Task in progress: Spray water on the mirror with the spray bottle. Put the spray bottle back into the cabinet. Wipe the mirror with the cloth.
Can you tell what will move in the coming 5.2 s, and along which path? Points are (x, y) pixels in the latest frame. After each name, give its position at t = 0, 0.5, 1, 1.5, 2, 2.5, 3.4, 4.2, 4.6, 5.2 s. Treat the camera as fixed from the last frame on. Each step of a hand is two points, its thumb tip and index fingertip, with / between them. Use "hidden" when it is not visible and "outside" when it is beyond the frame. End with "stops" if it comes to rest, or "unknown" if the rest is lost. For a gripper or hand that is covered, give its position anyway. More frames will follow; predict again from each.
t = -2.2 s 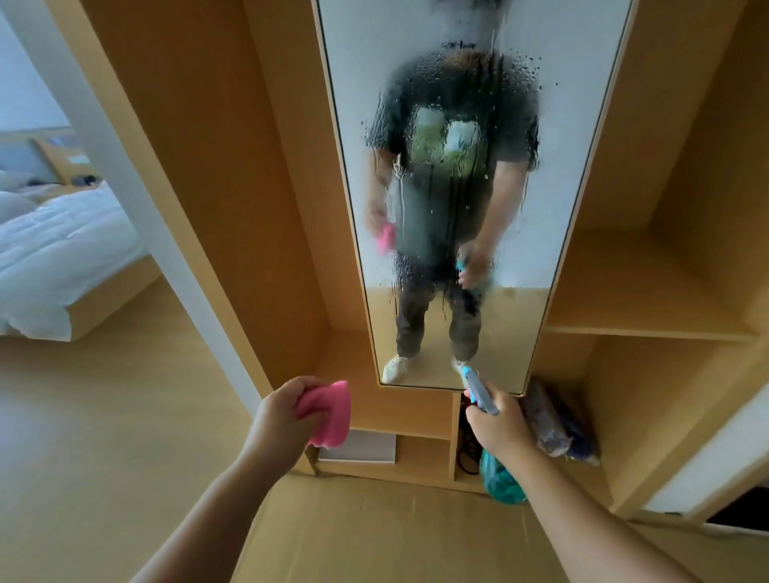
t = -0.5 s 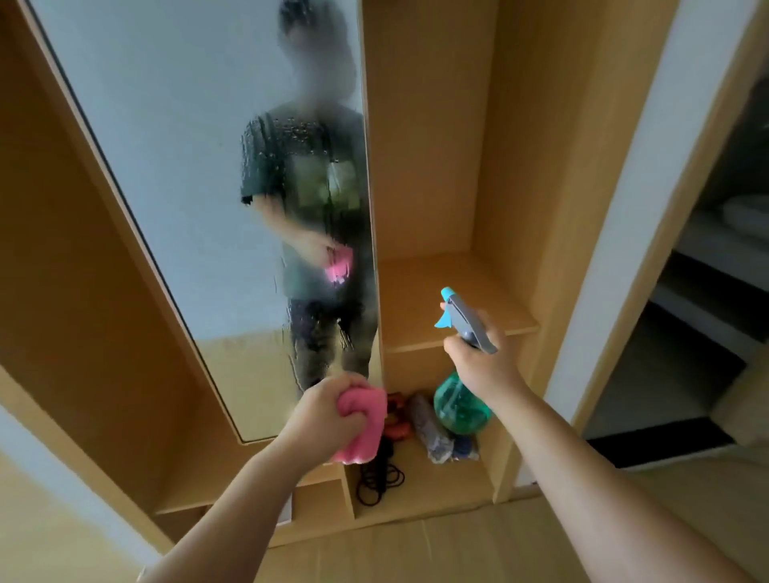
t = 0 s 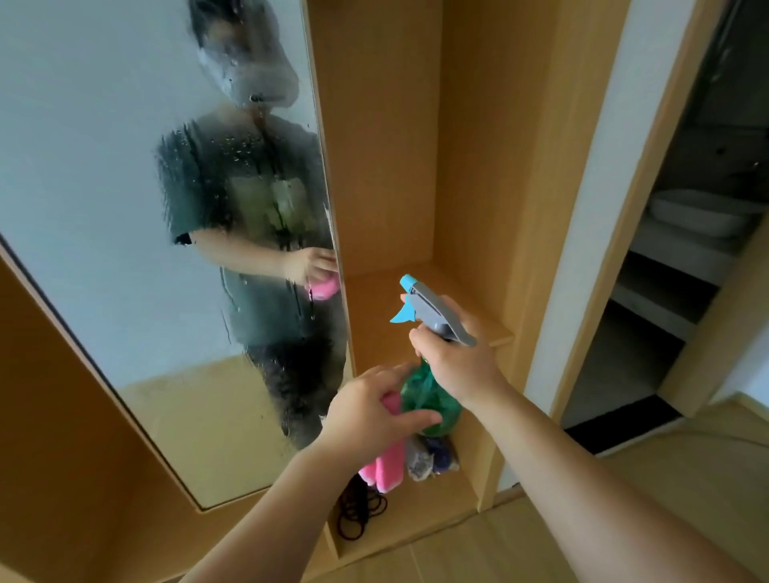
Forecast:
green spray bottle: (433, 373) (420, 326) (460, 284) (447, 276) (429, 299) (431, 296) stops
pink cloth: (384, 454) (384, 409) (438, 354) (436, 350) (433, 353) (430, 347) (433, 329) (290, 409) (253, 305) (108, 225)
left hand: (441, 416)/(416, 353) (433, 366)/(417, 324) (464, 321)/(444, 300) (437, 336)/(427, 320) (430, 342)/(426, 325) (425, 338)/(423, 321) (433, 316)/(431, 294) (219, 386)/(212, 331) (199, 295)/(197, 249) (46, 173)/(38, 107)
right hand: (415, 334)/(405, 309) (406, 326)/(412, 287) (453, 289)/(455, 268) (440, 278)/(437, 265) (423, 303)/(421, 292) (428, 300)/(428, 290) (429, 297)/(423, 298) (258, 367)/(210, 343) (253, 274)/(218, 242) (116, 230)/(113, 184)

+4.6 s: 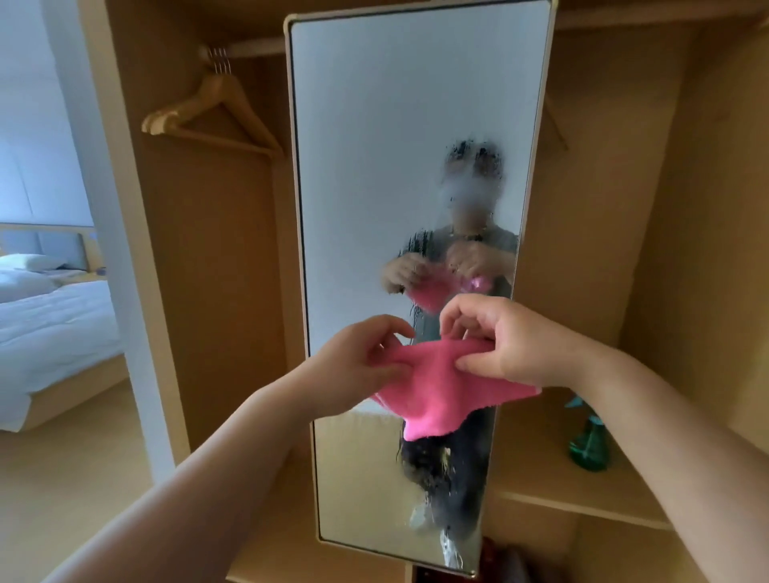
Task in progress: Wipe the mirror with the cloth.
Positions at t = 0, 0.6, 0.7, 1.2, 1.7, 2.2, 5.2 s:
pink cloth: (442, 385) (382, 311) (369, 298) (413, 198) (442, 146) (435, 143) (474, 167)
left hand: (409, 365)/(417, 335) (360, 274)/(374, 246) (350, 258)/(362, 230) (377, 154)/(397, 137) (417, 79)/(435, 72) (398, 77)/(396, 60) (305, 158)/(297, 118)
right hand: (450, 363)/(437, 337) (385, 315)/(395, 291) (370, 289)/(385, 270) (438, 181)/(445, 170) (468, 143)/(469, 129) (441, 169)/(419, 135) (451, 174)/(468, 137)

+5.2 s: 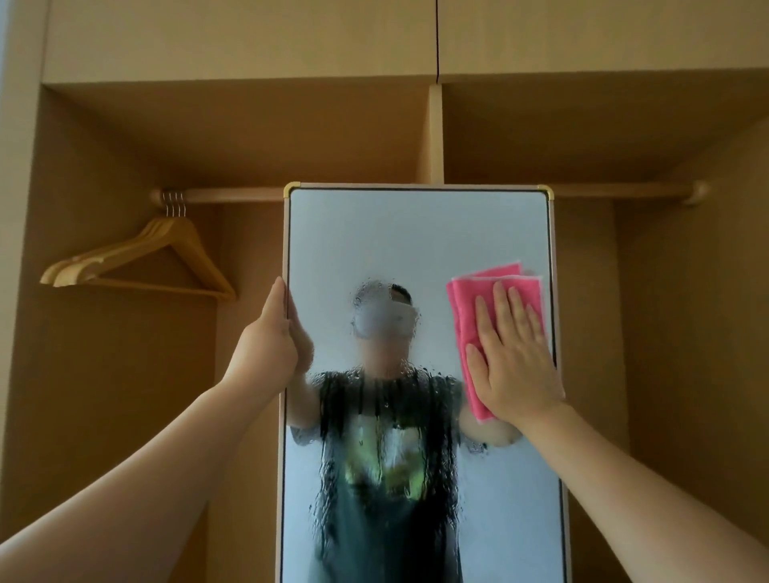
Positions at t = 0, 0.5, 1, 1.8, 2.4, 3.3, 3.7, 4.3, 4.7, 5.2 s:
pink cloth: (496, 331) (480, 356) (475, 321) (450, 251) (433, 383) (409, 318) (390, 236) (374, 294) (367, 392) (365, 388)
right hand: (469, 339)/(482, 296) (455, 370)/(458, 324) (451, 331)/(451, 287) (424, 250)/(434, 213) (397, 395)/(398, 347) (379, 321)/(378, 278) (361, 232)/(366, 192) (343, 300)/(346, 256) (336, 405)/(332, 352) (336, 399)/(328, 346)

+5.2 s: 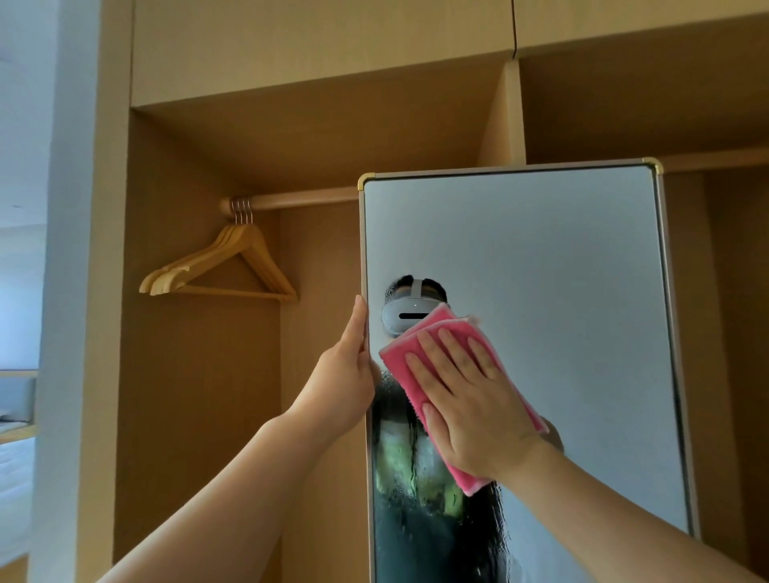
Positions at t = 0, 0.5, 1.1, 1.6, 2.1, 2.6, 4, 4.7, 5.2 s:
pink cloth: (454, 391) (422, 266) (416, 287) (421, 399) (416, 483) (417, 542) (440, 482) (446, 542) (500, 473)
left hand: (367, 349)/(360, 287) (362, 351)/(358, 289) (367, 357)/(362, 292) (372, 380)/(366, 310) (365, 387)/(363, 312) (367, 389)/(362, 311) (354, 509)/(374, 442) (371, 516)/(372, 438) (358, 473)/(369, 435)
right hand: (424, 401)/(412, 347) (388, 267)/(387, 222) (379, 290)/(381, 246) (383, 404)/(389, 350) (379, 498)/(380, 439) (385, 571)/(379, 508) (403, 494)/(406, 438) (415, 561)/(409, 500) (477, 482)/(473, 429)

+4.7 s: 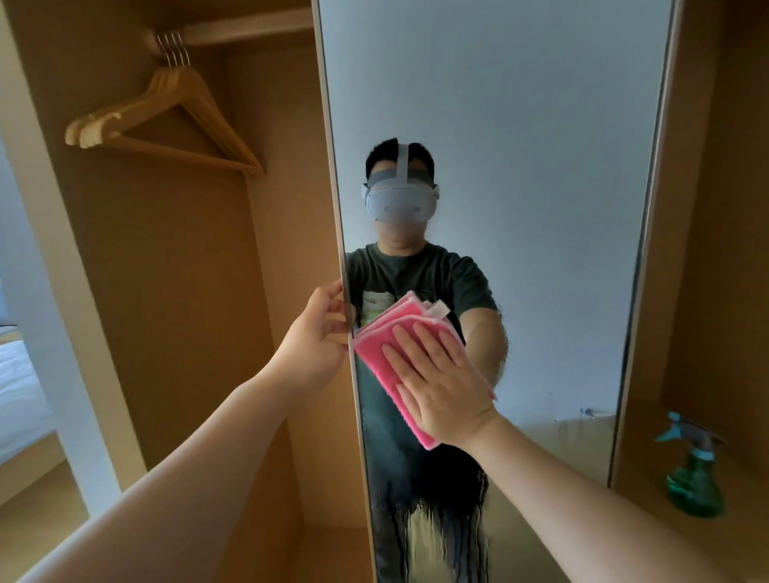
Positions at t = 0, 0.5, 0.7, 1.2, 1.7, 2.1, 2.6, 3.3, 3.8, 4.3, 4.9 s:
pink cloth: (418, 363) (468, 305) (479, 292) (496, 349) (507, 362) (533, 297) (572, 283) (580, 375) (575, 399) (564, 392) (564, 391)
left hand: (351, 348)/(349, 285) (337, 315)/(346, 282) (338, 315)/(345, 281) (339, 314)/(341, 280) (339, 316)/(342, 283) (337, 316)/(340, 283) (339, 317)/(341, 284) (340, 317)/(342, 284) (342, 316)/(346, 285) (345, 317)/(347, 278) (352, 408)/(369, 383)
right hand: (392, 379)/(385, 333) (447, 314)/(445, 269) (458, 298)/(460, 252) (471, 361)/(480, 315) (468, 368)/(492, 322) (490, 293)/(515, 245) (535, 271)/(570, 229) (554, 368)/(596, 336) (550, 391)/(591, 361) (538, 384)/(574, 352) (532, 388)/(571, 350)

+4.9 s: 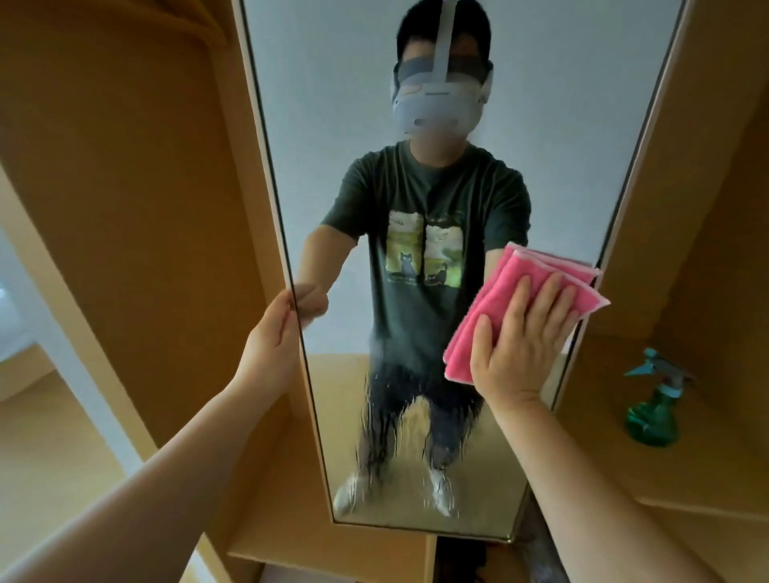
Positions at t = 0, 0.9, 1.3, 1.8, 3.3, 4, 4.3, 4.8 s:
pink cloth: (519, 313) (522, 314) (526, 327) (528, 337) (468, 356) (432, 402) (412, 449) (408, 449)
left hand: (288, 313)/(311, 289) (293, 354)/(313, 345) (303, 386)/(300, 359) (308, 393)/(302, 364) (299, 387)/(300, 370) (298, 394)/(300, 372) (297, 401)/(298, 373) (297, 401)/(299, 377)
right hand: (485, 307)/(535, 269) (484, 308)/(528, 268) (483, 329)/(518, 278) (490, 334)/(515, 287) (439, 362)/(447, 311) (407, 413)/(406, 369) (387, 455)/(381, 423) (383, 454)/(374, 420)

